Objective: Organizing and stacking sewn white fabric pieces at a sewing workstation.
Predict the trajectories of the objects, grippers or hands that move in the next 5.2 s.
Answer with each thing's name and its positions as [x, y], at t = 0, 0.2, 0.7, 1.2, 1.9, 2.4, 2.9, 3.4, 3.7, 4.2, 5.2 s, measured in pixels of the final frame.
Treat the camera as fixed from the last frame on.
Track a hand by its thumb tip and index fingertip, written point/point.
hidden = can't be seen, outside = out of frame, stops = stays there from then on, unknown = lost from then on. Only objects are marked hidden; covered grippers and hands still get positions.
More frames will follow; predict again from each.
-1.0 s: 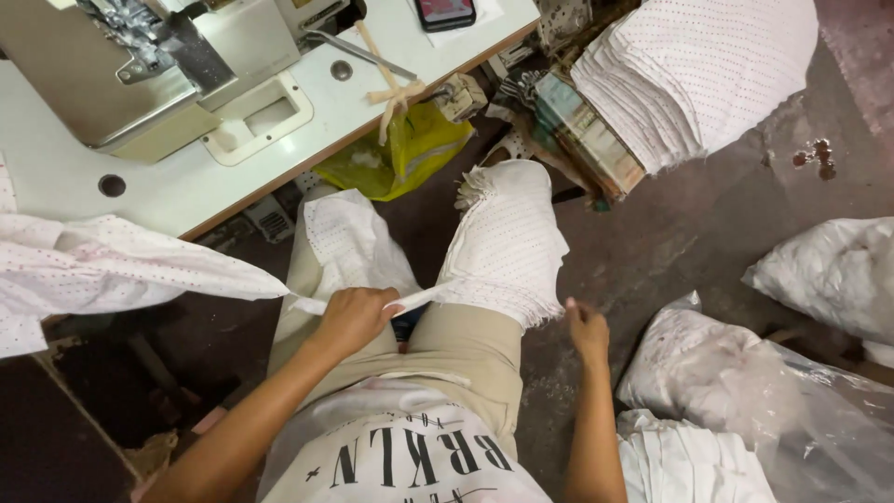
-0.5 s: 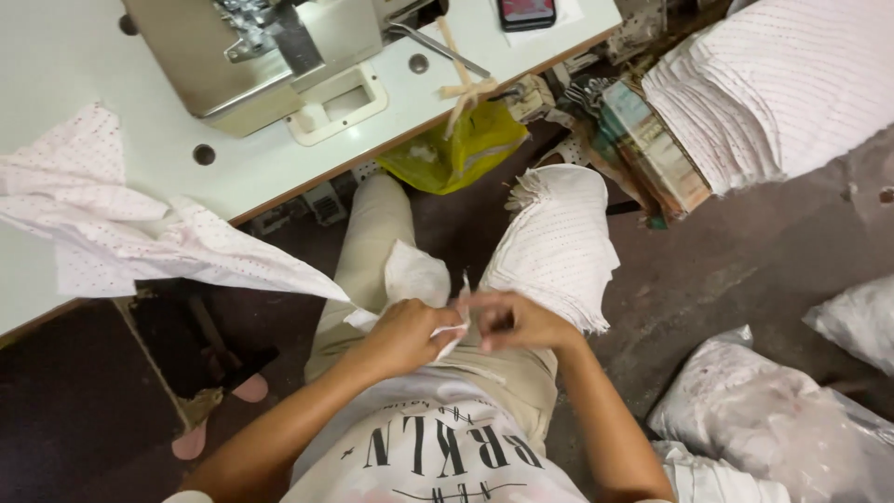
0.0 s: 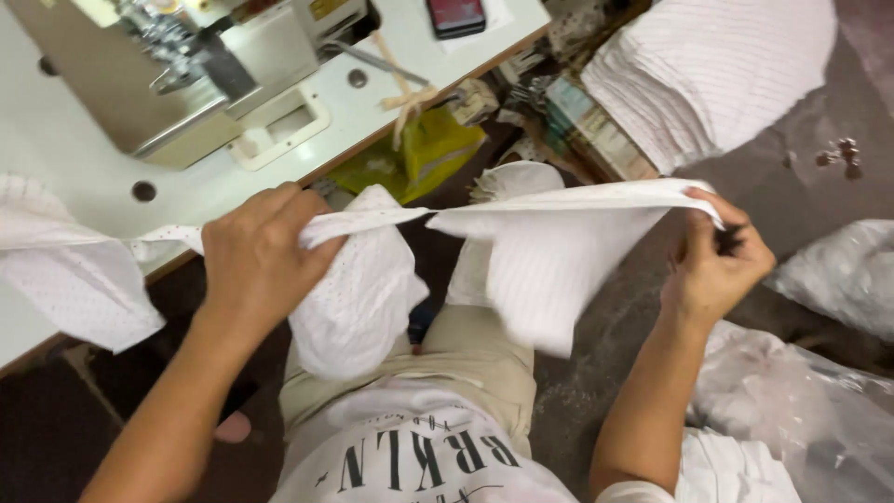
white dotted fabric piece: [559, 254] [625, 163] [519, 239] [522, 239] [522, 239] hidden hidden hidden hidden hidden hidden
white dotted fabric piece: [356, 286] [413, 216] [364, 277] [382, 320] [596, 184] [524, 232] [514, 240] [514, 240] hidden hidden hidden
white dotted fabric piece: [77, 272] [130, 240] [173, 248] [173, 248] [425, 225] [400, 291] [484, 373] [572, 184] [520, 242] [501, 247] [501, 247]
white dotted fabric piece: hidden hidden hidden hidden [163, 253] [187, 285] [319, 331] [372, 230] [341, 258] [344, 290] [637, 314]
white dotted fabric piece: hidden hidden hidden hidden hidden hidden hidden [136, 232] [136, 258] [136, 258] [380, 293]
small black thread snips: [726, 240] [719, 281] [555, 293] [483, 352] [668, 286] [479, 282] [561, 281] [657, 281] [583, 299] [453, 312] hidden
left hand: [335, 223]/[320, 224] [403, 241]/[374, 239] [407, 311]/[400, 321] [378, 374]/[384, 373] [390, 267]/[400, 256] [412, 323]/[401, 334] [258, 350]/[284, 345] [376, 260]/[387, 251] [384, 311]/[387, 311] [402, 346]/[397, 356] [387, 328]/[394, 305]
right hand: [691, 205]/[687, 198] [687, 255]/[691, 243] [536, 285]/[540, 274] [463, 376]/[459, 373] [639, 264]/[651, 269] [476, 283]/[470, 273] [582, 377]/[578, 377] [628, 255]/[636, 260] [567, 294]/[572, 290] [434, 331]/[419, 303] [734, 380]/[777, 399]

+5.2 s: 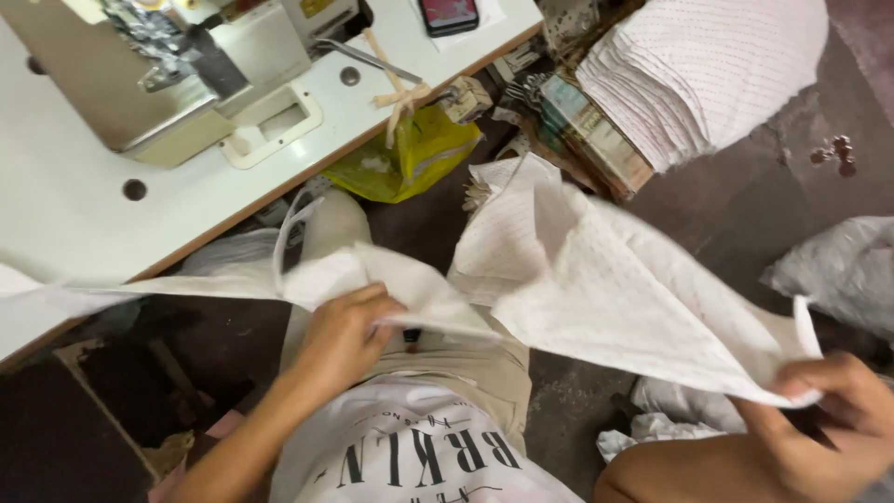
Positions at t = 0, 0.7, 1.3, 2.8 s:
white dotted fabric piece: [643, 307] [606, 174] [528, 230] hidden
white dotted fabric piece: [384, 284] [438, 188] [375, 263] [523, 229]
white dotted fabric piece: [203, 277] [234, 223] [274, 268] [352, 258]
white dotted fabric piece: hidden [117, 252] [117, 252] [148, 260]
small black thread snips: hidden [710, 283] [485, 290] [538, 292]
left hand: [389, 321]/[397, 297] [405, 225]/[397, 224] [425, 331]/[429, 329] [414, 309]/[406, 313]
right hand: [742, 372]/[786, 392] [688, 252]/[706, 258] [476, 285]/[476, 275] [515, 282]/[516, 269]

